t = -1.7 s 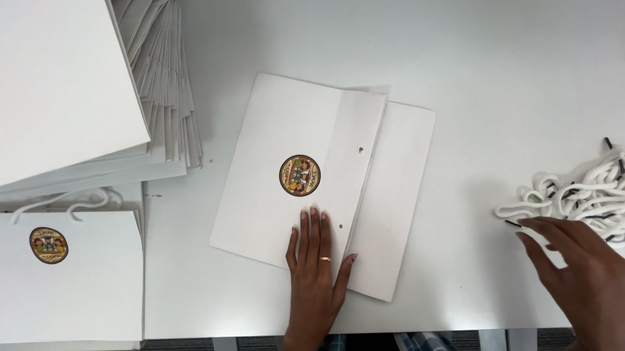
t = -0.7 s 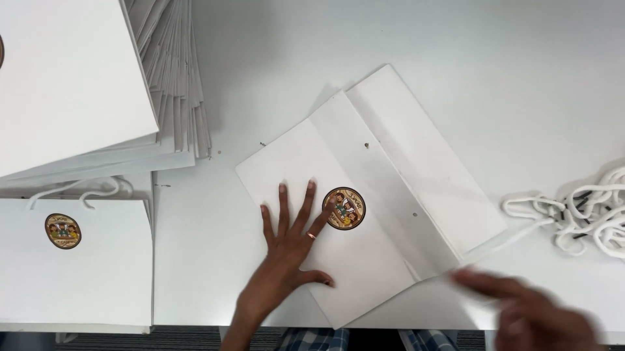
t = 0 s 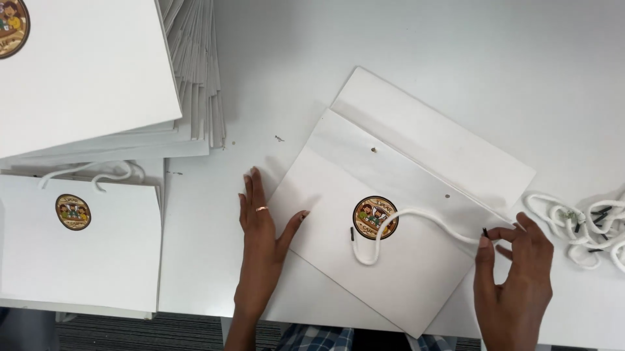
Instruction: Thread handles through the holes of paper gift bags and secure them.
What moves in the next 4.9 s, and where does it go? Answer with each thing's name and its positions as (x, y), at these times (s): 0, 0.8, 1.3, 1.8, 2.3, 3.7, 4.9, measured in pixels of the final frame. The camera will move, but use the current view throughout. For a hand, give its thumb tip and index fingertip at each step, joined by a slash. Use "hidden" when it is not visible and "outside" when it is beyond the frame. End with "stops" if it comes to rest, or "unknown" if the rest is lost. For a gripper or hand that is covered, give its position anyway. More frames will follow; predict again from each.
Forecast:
white paper gift bag with round logo: (395, 202) (373, 232) (383, 236) (383, 235) (383, 235) (391, 228) (394, 233)
white cord handle with black tips: (405, 214) (377, 257) (374, 269) (374, 273) (380, 271) (400, 232) (406, 246)
left hand: (312, 221)/(262, 174) (347, 213)/(373, 192) (402, 194)/(422, 196) (413, 211)/(419, 201) (404, 194)/(411, 192) (316, 214)/(344, 200) (336, 235)/(342, 233)
right hand: (483, 238)/(492, 236) (443, 222)/(448, 211) (429, 217)/(436, 209) (429, 219)/(437, 211) (421, 218)/(438, 211) (376, 280)/(378, 268) (348, 244)/(358, 240)

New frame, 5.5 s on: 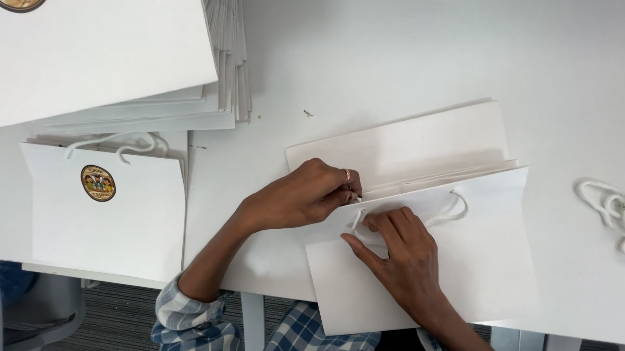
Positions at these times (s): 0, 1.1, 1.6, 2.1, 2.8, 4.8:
white paper gift bag with round logo: (412, 216) (404, 207) (401, 202) (396, 196) (397, 199) (396, 209)
white cord handle with black tips: (430, 222) (401, 228) stops
white cord handle with black tips: hidden outside (621, 219) (618, 207) (612, 185) (557, 217)
left hand: (352, 197)/(352, 201) (354, 168)/(355, 157) (365, 179)/(367, 168) (361, 182)/(360, 170) (376, 200)/(380, 193) (406, 219)/(398, 220)
right hand: (351, 236)/(370, 226) outside outside outside (589, 205)/(597, 205) (583, 168)/(582, 163)

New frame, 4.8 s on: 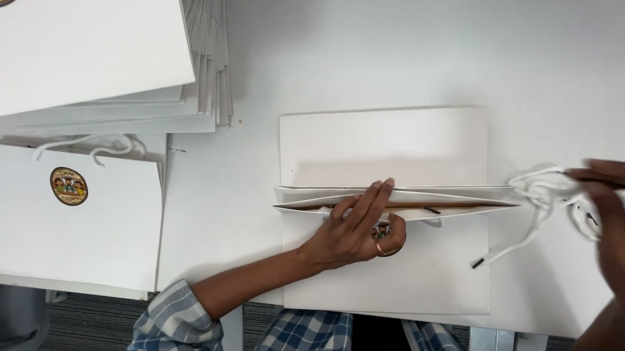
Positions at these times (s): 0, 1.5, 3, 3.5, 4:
white paper gift bag with round logo: (386, 213) (385, 209) (386, 209) (386, 213) (374, 218)
white cord handle with black tips: (532, 219) (491, 253) hidden hidden (444, 177)
left hand: (395, 222)/(388, 223) (395, 218)/(395, 213) (397, 216)/(396, 210) (368, 208)/(373, 189) (322, 226)/(329, 189)
right hand: (554, 174)/(553, 169) (472, 223)/(428, 201) unknown

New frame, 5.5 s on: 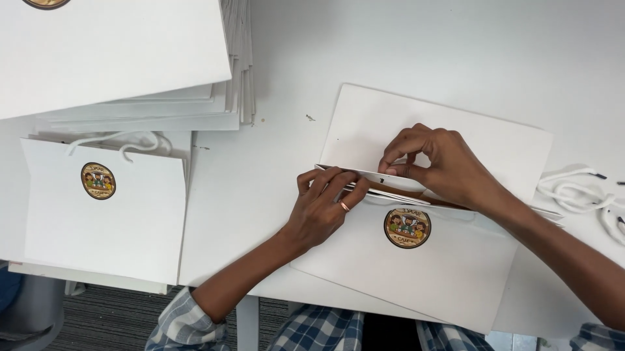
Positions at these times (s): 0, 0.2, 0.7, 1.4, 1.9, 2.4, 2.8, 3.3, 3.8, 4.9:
white cord handle with black tips: (444, 215) (444, 215) (444, 215) (444, 215) (444, 215) (444, 215) (444, 215) (382, 230) (530, 142) (427, 69)
white cord handle with black tips: (393, 171) (389, 168) (382, 170) (370, 173) (390, 173) (411, 152) (567, 99) (414, 197) (532, 133) (432, 61)
left hand: (352, 192)/(364, 183) (354, 195)/(363, 182) (356, 191)/(362, 180) (359, 193)/(364, 179) (357, 197)/(365, 181) (359, 195)/(365, 184) (365, 209)/(360, 180) (349, 181)/(347, 171) (360, 203)/(369, 163) (356, 186)/(365, 162)
right hand: (387, 172)/(385, 169) (389, 171)/(380, 166) (393, 193)/(376, 176) (380, 186)/(380, 171) (395, 164)/(399, 176) (421, 142)/(435, 166) (560, 112)/(558, 126) (394, 242)/(395, 223) (545, 153)/(541, 154) (429, 74)/(428, 62)

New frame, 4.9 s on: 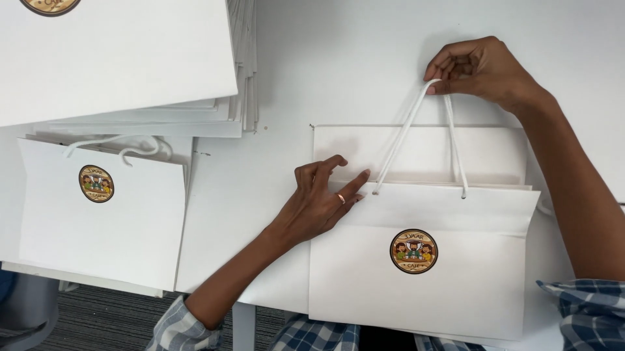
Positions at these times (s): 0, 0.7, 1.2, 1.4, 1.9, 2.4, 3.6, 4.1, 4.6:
white paper gift bag with round logo: (418, 229) (419, 225) (417, 232) (423, 238) (450, 217) (262, 81) (89, 21) stops
white cord handle with black tips: (430, 90) (434, 90) (423, 128) stops
white cord handle with black tips: (435, 83) (439, 86) (422, 108) stops
white paper gift bag with round logo: hidden hidden hidden hidden hidden hidden hidden outside (623, 133)
left hand: (358, 197)/(368, 174) (385, 233)/(407, 197) (286, 264)/(290, 260) (310, 268)/(308, 274) (332, 284)/(305, 253) (36, 242)/outside (311, 227)/(333, 224) (349, 249)/(371, 258) (342, 240)/(363, 249)
right hand: (431, 93)/(430, 81) (426, 99)/(424, 79) (550, 253)/(550, 248) (536, 284)/(546, 275) (565, 254)/(577, 258) unknown

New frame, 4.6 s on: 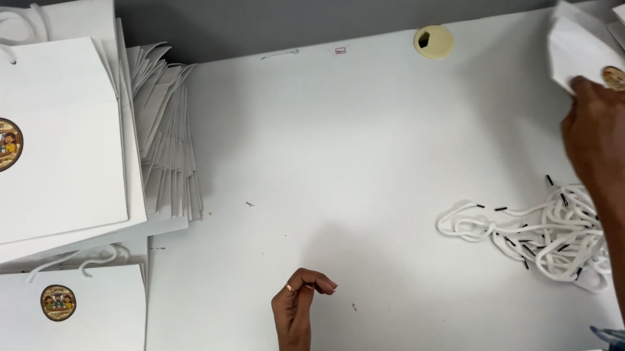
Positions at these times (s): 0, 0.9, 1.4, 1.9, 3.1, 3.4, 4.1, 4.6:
white paper gift bag with round logo: (492, 133) (321, 239) (335, 239) (335, 239) (344, 241) (346, 237) (345, 240) (353, 252)
white cord handle with black tips: (459, 222) (450, 212) (451, 224) (332, 324) (358, 294) (357, 293) (365, 294) (358, 294)
left hand: (305, 285)/(324, 288) (254, 290)/(238, 269) (264, 284)/(270, 272) (292, 284)/(313, 293) (287, 221)/(301, 200) (289, 214)/(302, 197) (282, 217)/(293, 212) (297, 234)/(304, 231)

